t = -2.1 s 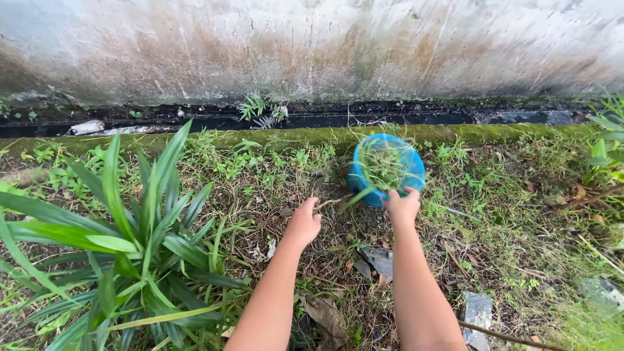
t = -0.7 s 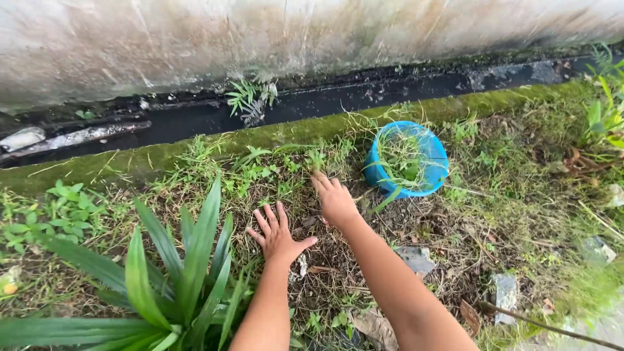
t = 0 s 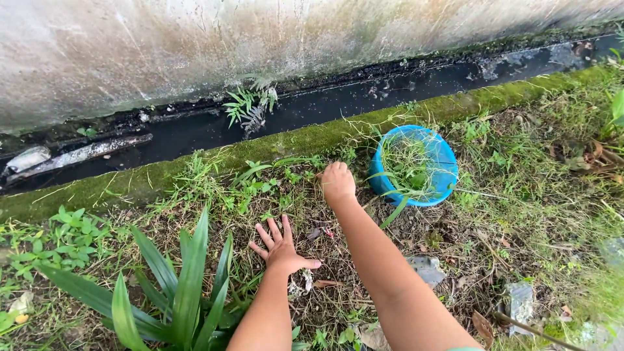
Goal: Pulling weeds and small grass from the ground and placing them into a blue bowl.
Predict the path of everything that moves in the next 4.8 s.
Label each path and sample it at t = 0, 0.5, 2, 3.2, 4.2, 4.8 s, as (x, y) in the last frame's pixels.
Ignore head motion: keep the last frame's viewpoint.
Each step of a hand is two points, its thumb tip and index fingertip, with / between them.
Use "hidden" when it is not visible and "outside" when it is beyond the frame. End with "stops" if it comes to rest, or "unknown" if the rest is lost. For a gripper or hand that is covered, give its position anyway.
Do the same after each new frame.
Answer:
handful of weeds with dry leaf: hidden hidden hidden hidden (324, 169) (313, 184)
left hand: (320, 268)/(281, 215) (320, 269)/(283, 214) (320, 265)/(283, 213) (328, 221)/(290, 178) (331, 224)/(293, 183) (332, 224)/(292, 182)
right hand: (323, 178)/(334, 171) (335, 188)/(333, 187) (343, 173)/(337, 178) (341, 201)/(329, 181) (311, 188)/(313, 184) (313, 177)/(308, 183)

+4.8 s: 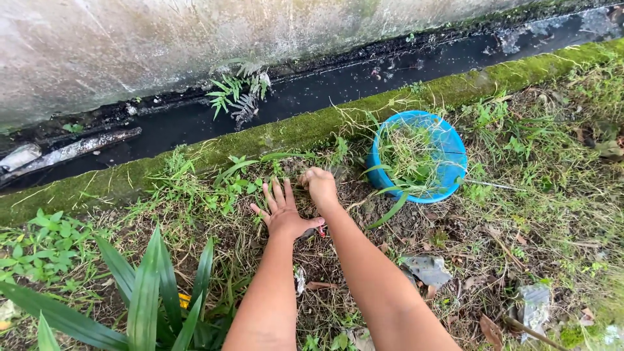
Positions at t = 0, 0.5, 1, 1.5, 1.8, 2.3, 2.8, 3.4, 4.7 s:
handful of weeds with dry leaf: (306, 180) (310, 175) (335, 149) (334, 150) (334, 157) (305, 175) (305, 198) (341, 144) (320, 165)
right hand: (305, 173)/(301, 179) (312, 180)/(309, 175) (326, 164)/(331, 153) (327, 166)/(332, 161) (321, 176)/(326, 177) (309, 174)/(303, 176) (307, 193)/(301, 192) (330, 154)/(336, 142) (323, 156)/(319, 154)

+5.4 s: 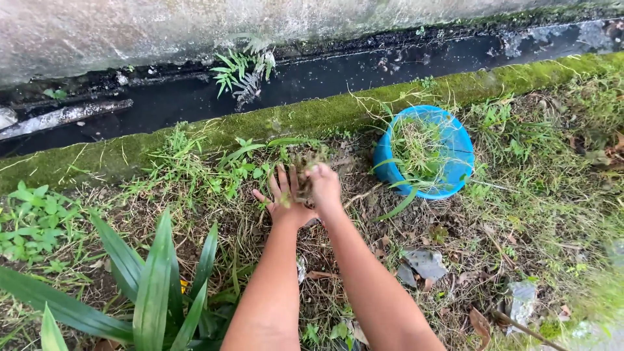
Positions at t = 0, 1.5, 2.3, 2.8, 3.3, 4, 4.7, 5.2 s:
blue plastic bowl: (425, 153) (425, 153) (425, 153) (425, 153) (413, 166) (342, 282) (367, 287) (367, 287)
pile of pulled weeds: (417, 150) (417, 150) (417, 150) (417, 150) (405, 162) (343, 273) (351, 270) (351, 270)
handful of weeds with dry leaf: (306, 174) (320, 186) (374, 192) (343, 206) (322, 200) (328, 195) (353, 223) (347, 236)
left hand: (327, 212)/(290, 168) (320, 218)/(292, 164) (354, 208)/(358, 197) (343, 198)/(341, 192) (334, 201)/(326, 186) (344, 205)/(335, 187) (336, 248)/(333, 220) (273, 235)/(272, 218)
right hand: (315, 169)/(307, 172) (314, 184)/(311, 183) (374, 183)/(372, 186) (381, 216)/(369, 204) (404, 216)/(408, 211) (345, 313)/(350, 302) (367, 223)/(362, 212) (375, 265)/(335, 253)

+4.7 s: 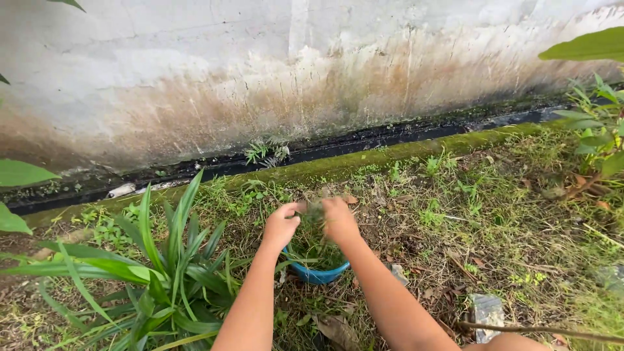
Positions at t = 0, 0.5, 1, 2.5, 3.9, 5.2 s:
handful of weeds with dry leaf: (312, 210) (311, 223) (317, 217) hidden hidden hidden
left hand: (297, 220)/(296, 204) (263, 223)/(264, 215) (297, 231)/(291, 212) (298, 270)/(300, 260) (309, 235)/(309, 233) (310, 250)/(310, 256)
right hand: (324, 213)/(321, 207) (331, 244)/(305, 238) (314, 226)/(334, 216) (325, 253)/(315, 251) (317, 243)/(318, 242) (321, 243)/(314, 239)

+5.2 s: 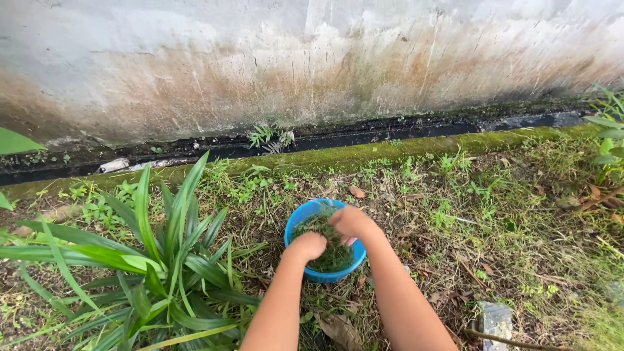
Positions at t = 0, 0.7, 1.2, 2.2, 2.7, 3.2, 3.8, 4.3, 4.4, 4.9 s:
blue plastic bowl: (326, 241) (326, 241) (326, 241) (326, 241) (326, 241) (326, 241) (319, 230) (354, 192) stops
pile of pulled weeds: (327, 242) (321, 243) (319, 245) (325, 236) (315, 235) (330, 249) (318, 227) (355, 192) stops
left hand: (321, 240)/(319, 246) (317, 262)/(318, 261) (306, 218)/(310, 222) (313, 264)/(312, 264) (310, 262)/(309, 265) (324, 248)/(315, 238) (288, 230)/(289, 229) (337, 207)/(331, 210) (339, 206)/(328, 207) (397, 219)/(396, 204)
right hand: (335, 234)/(327, 230) (317, 244)/(307, 217) (319, 267)/(302, 253) (341, 206)/(330, 202) (323, 221)/(313, 203) (317, 230)/(308, 215) (384, 209)/(382, 200) (419, 216)/(416, 203) (421, 219)/(417, 204) (427, 217)/(434, 207)

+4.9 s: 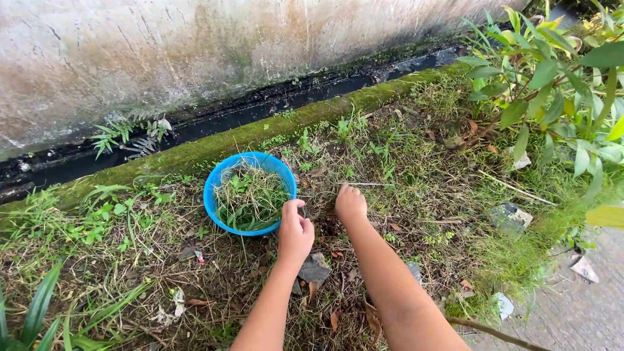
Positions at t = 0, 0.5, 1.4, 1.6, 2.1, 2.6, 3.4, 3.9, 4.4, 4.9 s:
pinch of dry grass: (344, 189) (343, 193) (269, 188) (257, 196) hidden hidden hidden hidden hidden hidden
left hand: (306, 220)/(302, 203) (309, 222)/(304, 205) (260, 220)/(251, 207) (250, 227)/(232, 202) (274, 249)/(266, 213) (303, 233)/(310, 207) (333, 233)/(336, 210) (329, 233)/(332, 210) (327, 234)/(327, 211) (332, 237)/(332, 217)
right hand: (343, 198)/(348, 185) (341, 197)/(342, 198) (269, 181)/(267, 191) (263, 192)/(262, 195) (276, 211)/(261, 189) (326, 202)/(332, 185) (366, 214)/(372, 216) (365, 219)/(367, 220) (359, 214)/(367, 219) (363, 219)/(367, 223)

